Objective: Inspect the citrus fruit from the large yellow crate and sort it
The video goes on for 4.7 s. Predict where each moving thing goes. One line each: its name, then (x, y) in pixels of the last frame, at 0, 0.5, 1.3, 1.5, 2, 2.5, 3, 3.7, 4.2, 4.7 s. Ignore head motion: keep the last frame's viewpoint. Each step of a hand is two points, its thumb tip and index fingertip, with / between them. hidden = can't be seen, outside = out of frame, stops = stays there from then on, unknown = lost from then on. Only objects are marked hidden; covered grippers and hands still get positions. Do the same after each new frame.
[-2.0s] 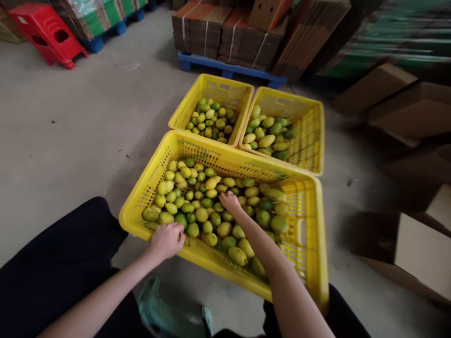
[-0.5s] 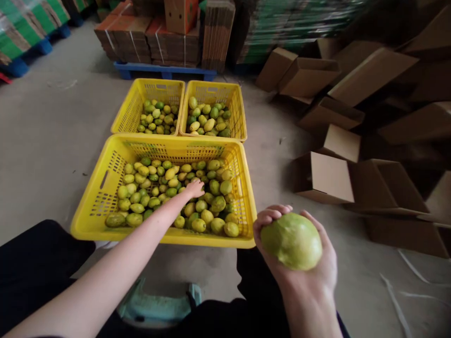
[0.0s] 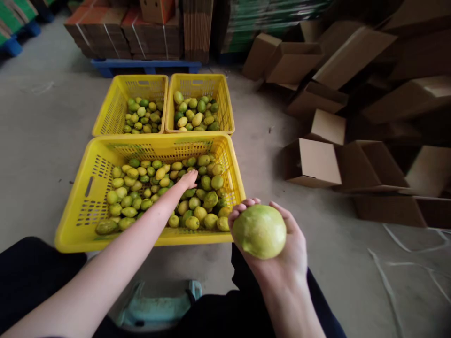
large bumpy green lemon: (259, 232) (249, 216) (158, 187) (146, 188) (143, 188) (144, 198) (145, 202) (150, 208) (165, 193) (163, 198)
small yellow lemon: hidden hidden (104, 194) (97, 192) (90, 193) (110, 194) (108, 195) (117, 197) (123, 204) (130, 197)
right hand: (270, 201)/(261, 203) (264, 194)/(247, 192) (148, 200)/(164, 170) (135, 203)/(149, 168) (131, 206)/(144, 170) (133, 216)/(147, 176) (137, 219)/(148, 179) (146, 187)/(148, 186) (167, 178)/(155, 181) (165, 180)/(156, 186)

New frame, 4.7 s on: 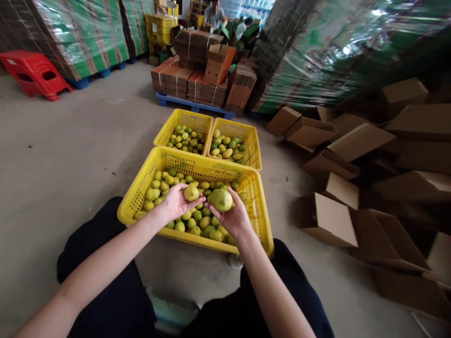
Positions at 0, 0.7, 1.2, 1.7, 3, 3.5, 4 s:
small yellow lemon: (191, 193) (199, 190) (203, 196) (202, 197) (197, 190) (199, 188) (202, 193)
left hand: (188, 185)/(199, 187) (206, 195)/(202, 181) (206, 192)/(210, 188) (212, 197)/(208, 194) (194, 182)/(201, 185) (207, 196)/(201, 180) (204, 206)/(206, 189)
right hand: (225, 188)/(217, 190) (214, 203)/(230, 182) (213, 209)/(225, 188) (222, 208)/(221, 198) (226, 187)/(219, 189) (210, 199)/(225, 183) (217, 203)/(227, 195)

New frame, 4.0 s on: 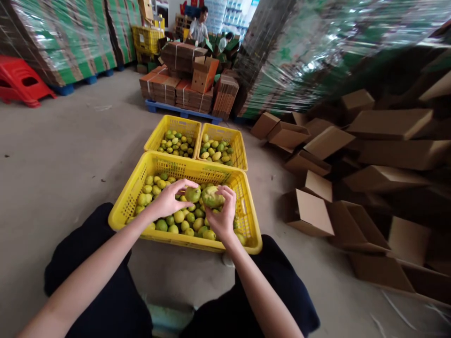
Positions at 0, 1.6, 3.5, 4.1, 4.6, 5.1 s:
large bumpy green lemon: (212, 197) (241, 198) hidden hidden hidden hidden
green lemon with yellow patch: hidden hidden hidden hidden (244, 193) (236, 209)
left hand: (195, 205)/(197, 189) (202, 297)/(198, 279) unknown
right hand: (207, 202)/(216, 193) (249, 190)/(234, 184) (216, 226)/(218, 225) (198, 204)/(201, 201) (251, 186)/(238, 183) (237, 196)/(232, 198)

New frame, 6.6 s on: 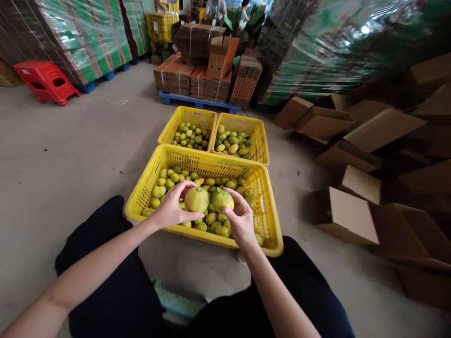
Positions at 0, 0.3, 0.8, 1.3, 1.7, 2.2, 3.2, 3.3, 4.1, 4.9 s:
green lemon with yellow patch: (223, 201) (222, 203) (216, 213) (220, 203) (216, 206) (210, 209) (207, 197) (206, 197) (205, 195) (198, 197)
large yellow-green lemon: (197, 199) (200, 197) (197, 203) (202, 195) (217, 206) (232, 217) (231, 202) (231, 202) (223, 205) (228, 206)
left hand: (203, 214)/(197, 187) (201, 207)/(206, 186) (201, 195)/(200, 205) (207, 208)/(203, 184) (213, 207)/(222, 190) (210, 204)/(212, 193) (209, 207)/(215, 186) (209, 207)/(215, 186) (206, 192)/(206, 194) (204, 188)/(205, 192)
right hand: (221, 206)/(225, 189) (215, 212)/(229, 190) (221, 201)/(214, 207) (221, 204)/(224, 192) (225, 203)/(211, 193) (247, 212)/(208, 196) (218, 210)/(235, 193) (218, 210)/(236, 194) (231, 192)/(220, 195) (232, 194)/(228, 195)

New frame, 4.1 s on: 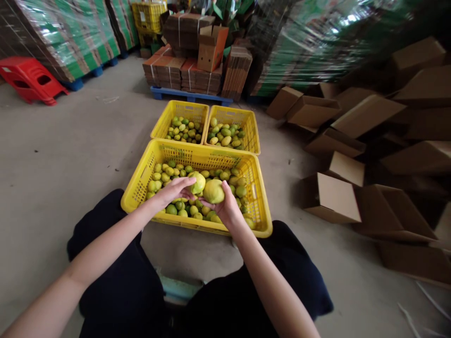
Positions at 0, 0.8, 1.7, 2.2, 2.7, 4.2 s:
green lemon with yellow patch: (197, 183) (190, 186) (186, 194) (186, 182) (185, 183) (179, 182)
left hand: (197, 180)/(199, 183) (196, 177)/(197, 181) (197, 182)/(197, 187) (192, 172)/(190, 171) (185, 173)/(192, 172) (177, 174)/(185, 171)

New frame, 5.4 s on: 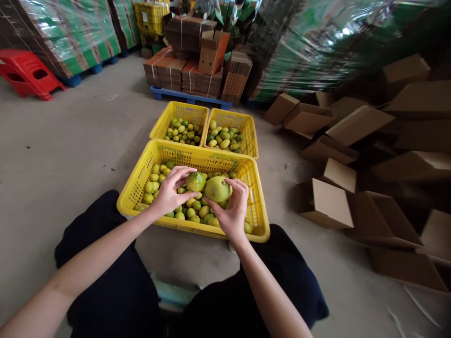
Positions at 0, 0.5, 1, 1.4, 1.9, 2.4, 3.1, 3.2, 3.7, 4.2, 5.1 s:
green lemon with yellow patch: (196, 182) (193, 182) (193, 180) (193, 196) (191, 189) (180, 188) (183, 202) (180, 201) (182, 208) (182, 209) (181, 184)
large yellow-green lemon: (217, 189) (216, 189) (215, 185) (213, 200) (220, 206) (223, 206) (216, 209) (216, 210) (215, 215) (214, 215) (212, 197)
left hand: (198, 197)/(195, 172) (196, 196)/(194, 172) (194, 192)/(193, 169) (198, 186)/(199, 185) (191, 175)/(201, 183) (184, 172)/(189, 181) (194, 187)/(197, 203) (191, 184)/(194, 202) (196, 196)/(195, 210) (194, 199)/(191, 205) (183, 173)/(184, 174)
right hand: (209, 196)/(225, 180) (210, 198)/(222, 179) (210, 196)/(227, 181) (210, 192)/(213, 190) (223, 184)/(208, 196) (229, 185)/(216, 192) (223, 186)/(212, 197) (223, 186)/(212, 197) (222, 190)/(207, 202) (220, 190)/(208, 203) (218, 184)/(209, 189)

